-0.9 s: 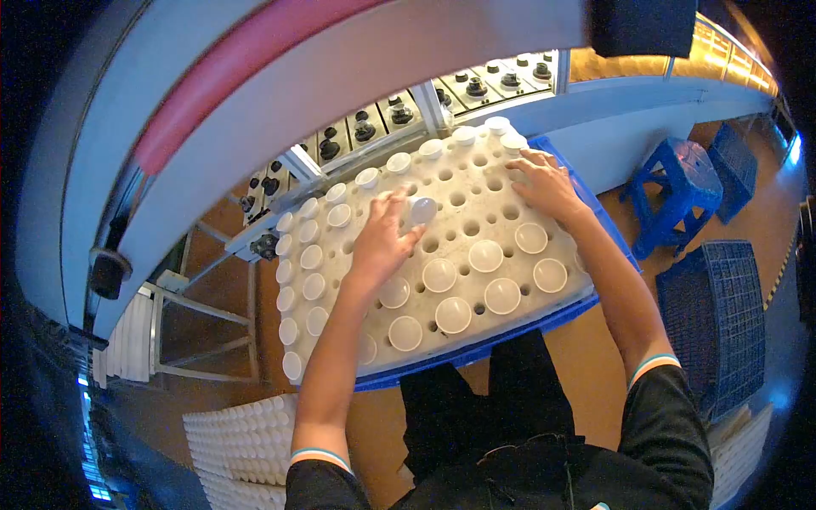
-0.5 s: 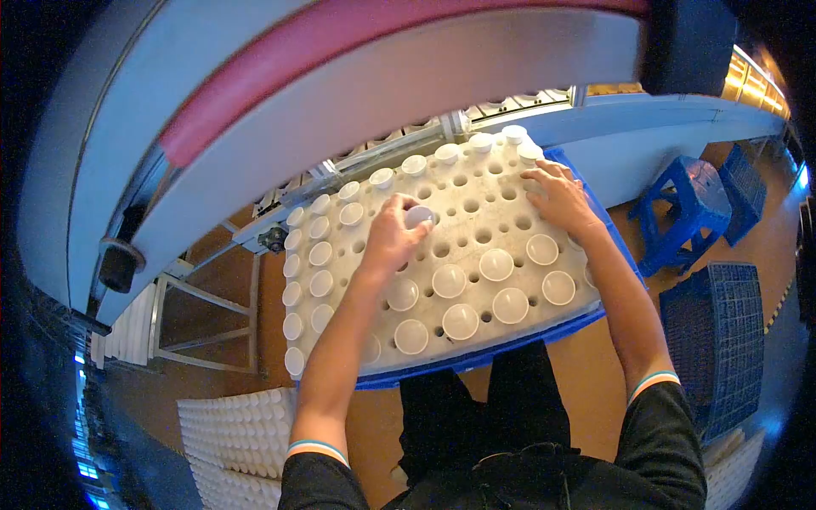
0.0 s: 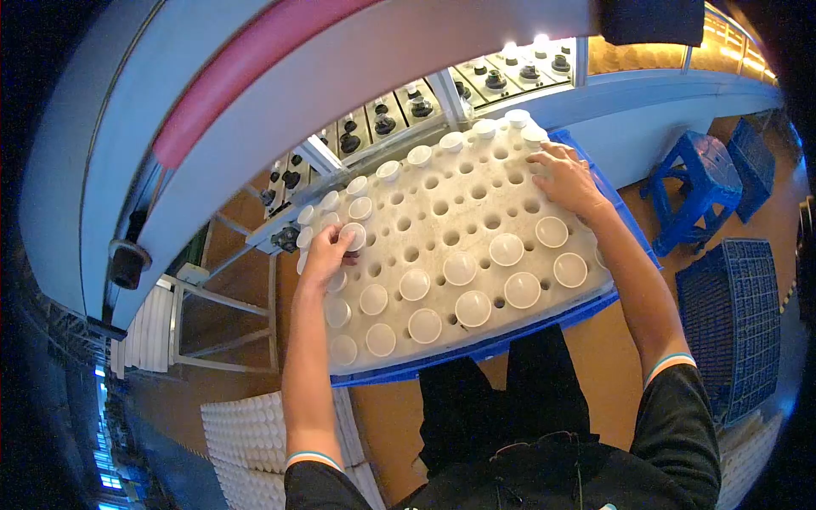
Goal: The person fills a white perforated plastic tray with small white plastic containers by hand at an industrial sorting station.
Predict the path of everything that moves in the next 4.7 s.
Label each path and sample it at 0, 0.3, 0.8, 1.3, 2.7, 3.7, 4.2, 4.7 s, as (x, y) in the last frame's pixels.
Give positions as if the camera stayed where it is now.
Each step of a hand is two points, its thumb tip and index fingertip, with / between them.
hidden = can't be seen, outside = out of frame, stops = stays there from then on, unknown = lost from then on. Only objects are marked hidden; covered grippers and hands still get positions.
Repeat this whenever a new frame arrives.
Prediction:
small white plastic cup: hidden hidden hidden hidden hidden (379, 213) (362, 262) hidden
left hand: (352, 229)/(351, 223) (356, 237)/(354, 229) (355, 236)/(351, 232) (362, 234)/(359, 225) (359, 234)/(358, 225) (387, 217)/(380, 202) (356, 251)/(349, 234) (385, 252)/(368, 221)

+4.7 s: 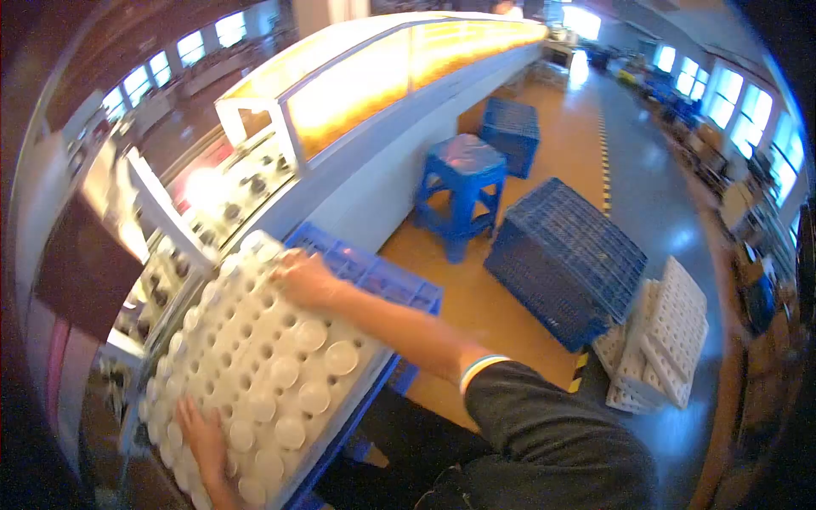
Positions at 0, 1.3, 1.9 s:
small white plastic cup: (241, 436) (261, 424) (266, 426)
left hand: (214, 416)/(186, 396) (266, 415)/(245, 392) (242, 406)/(238, 387)

